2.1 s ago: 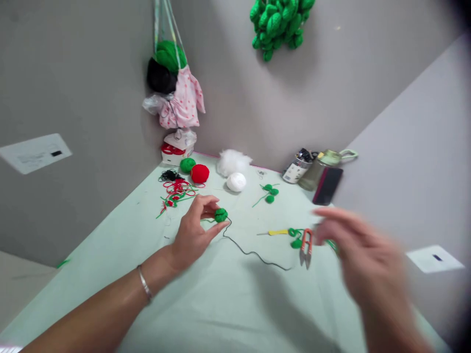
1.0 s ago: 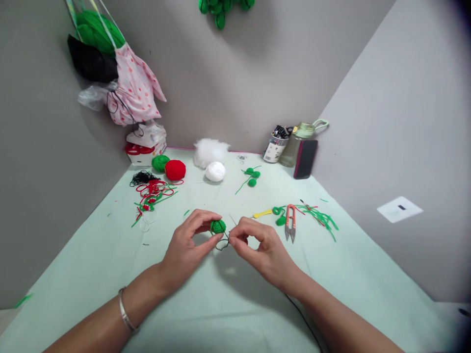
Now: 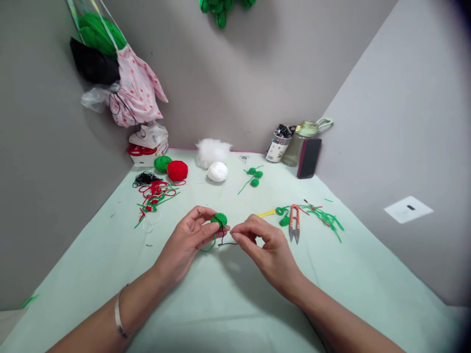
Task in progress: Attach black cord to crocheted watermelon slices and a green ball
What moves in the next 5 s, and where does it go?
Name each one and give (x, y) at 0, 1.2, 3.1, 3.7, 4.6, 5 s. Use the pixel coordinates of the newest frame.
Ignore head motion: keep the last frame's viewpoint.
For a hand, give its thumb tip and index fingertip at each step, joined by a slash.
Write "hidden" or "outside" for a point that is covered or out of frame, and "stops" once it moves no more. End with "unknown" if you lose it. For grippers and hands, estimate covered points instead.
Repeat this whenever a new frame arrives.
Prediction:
small green crocheted ball: (219, 221) (223, 223) (220, 234) (220, 231) (226, 229) (230, 228)
long black cord: (230, 244) (229, 244) hidden hidden (236, 257) (235, 256)
left hand: (219, 222)/(215, 218) (220, 223)/(220, 220) (221, 242)/(226, 234) (222, 233)/(224, 225) (225, 228)/(224, 231) (216, 219)/(214, 226)

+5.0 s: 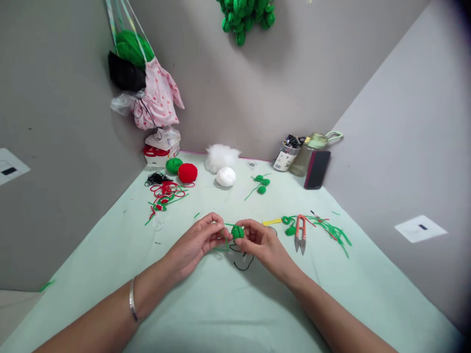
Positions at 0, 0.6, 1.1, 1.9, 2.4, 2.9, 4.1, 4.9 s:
small green crocheted ball: (238, 232) (238, 232) (235, 234) (226, 228) stops
long black cord: (242, 261) (242, 260) (244, 262) (248, 267) (250, 269) (253, 274) (250, 261) (247, 266)
left hand: (225, 223)/(223, 229) (212, 212)/(214, 209) (232, 230)/(237, 231) (229, 226)/(232, 224) (234, 237)/(235, 230) (228, 230)/(232, 226) (231, 233)/(230, 222) (230, 231)/(227, 224)
right hand: (235, 240)/(235, 231) (240, 233)/(236, 240) (236, 240)/(230, 228) (236, 236)/(228, 248) (238, 238)/(231, 248) (238, 240)/(228, 248) (245, 244)/(243, 248) (242, 248)/(238, 252)

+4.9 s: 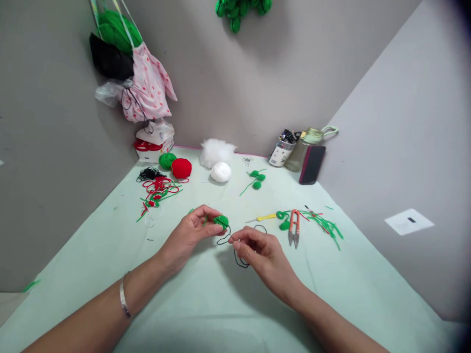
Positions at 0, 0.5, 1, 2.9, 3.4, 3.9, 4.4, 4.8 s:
small green crocheted ball: (222, 223) (222, 224) (225, 228) (226, 232) (221, 238) (222, 226) stops
long black cord: (240, 261) (239, 262) (242, 257) hidden hidden hidden (257, 214) (256, 216)
left hand: (223, 226)/(221, 219) (224, 229)/(219, 221) (228, 234)/(224, 227) (231, 236)/(230, 227) (220, 241)/(229, 239) (221, 223)/(228, 220) (226, 232)/(227, 223) (227, 235)/(227, 224)

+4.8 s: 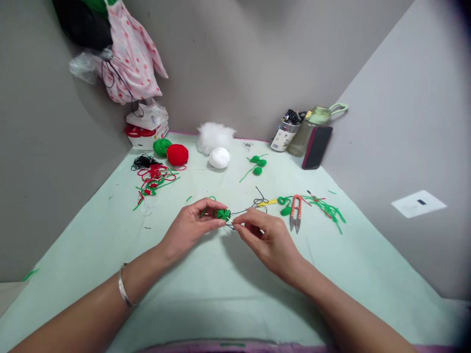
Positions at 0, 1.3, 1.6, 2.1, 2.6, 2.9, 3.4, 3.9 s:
small green crocheted ball: (223, 215) (228, 220) (226, 217) (222, 214) (223, 225) (225, 220) (208, 209) (211, 208)
long black cord: (257, 201) (257, 200) (258, 200) (257, 201) (257, 202) (258, 198) (261, 210) (265, 225)
left hand: (226, 221)/(225, 211) (231, 229)/(230, 215) (229, 225)/(226, 215) (224, 224)/(228, 213) (221, 229)/(227, 223) (226, 227)/(229, 217) (207, 214)/(213, 210) (213, 209)/(216, 207)
right hand: (240, 226)/(235, 231) (234, 220)/(238, 227) (234, 220)/(235, 223) (231, 223)/(234, 216) (237, 222)/(234, 223) (231, 218)/(227, 222) unknown

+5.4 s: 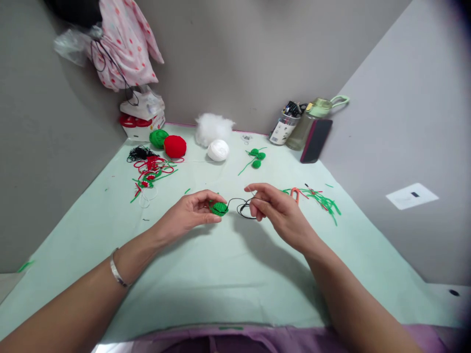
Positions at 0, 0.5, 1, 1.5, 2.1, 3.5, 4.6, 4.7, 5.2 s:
long black cord: (244, 207) (236, 214) (235, 217) (232, 223) (235, 223) hidden (273, 203) stops
left hand: (222, 219)/(224, 204) (222, 215)/(224, 202) (225, 221)/(224, 207) (229, 226)/(224, 211) (227, 221)/(229, 212) (221, 214)/(224, 200) (226, 221)/(228, 209) stops
right hand: (256, 199)/(246, 195) (248, 211)/(236, 213) (238, 215)/(231, 218) (230, 220)/(233, 221) (234, 211)/(228, 205) unknown

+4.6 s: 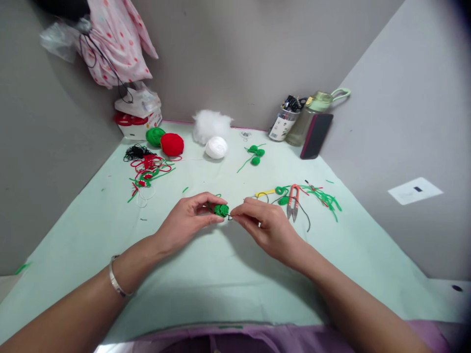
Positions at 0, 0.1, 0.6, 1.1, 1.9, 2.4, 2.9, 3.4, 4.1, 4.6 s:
small green crocheted ball: (222, 210) (223, 212) (222, 213) (219, 206) (224, 217) (226, 220) (196, 219) (203, 214) (208, 209) (212, 206)
long black cord: (272, 200) (272, 200) (273, 199) (276, 198) (238, 217) (248, 206) (302, 175) (258, 194) (273, 199) (273, 200)
thin metal sewing needle: (229, 215) (229, 217) hidden hidden hidden (255, 188) hidden hidden hidden hidden
left hand: (225, 219)/(227, 207) (226, 221)/(227, 208) (226, 221)/(225, 210) (225, 212)/(224, 201) (227, 223)/(229, 218) (230, 226)/(234, 221) (206, 212)/(203, 230) (209, 199)/(222, 217) (211, 192)/(225, 205) (213, 201)/(222, 208)
right hand: (238, 216)/(233, 222) (235, 216)/(232, 221) (232, 218)/(234, 222) (229, 211)/(228, 214) (240, 213)/(237, 215) (256, 187)/(257, 194) (393, 118)/(409, 116) (289, 155)/(286, 152) (228, 208)/(232, 217) (228, 206)/(234, 214)

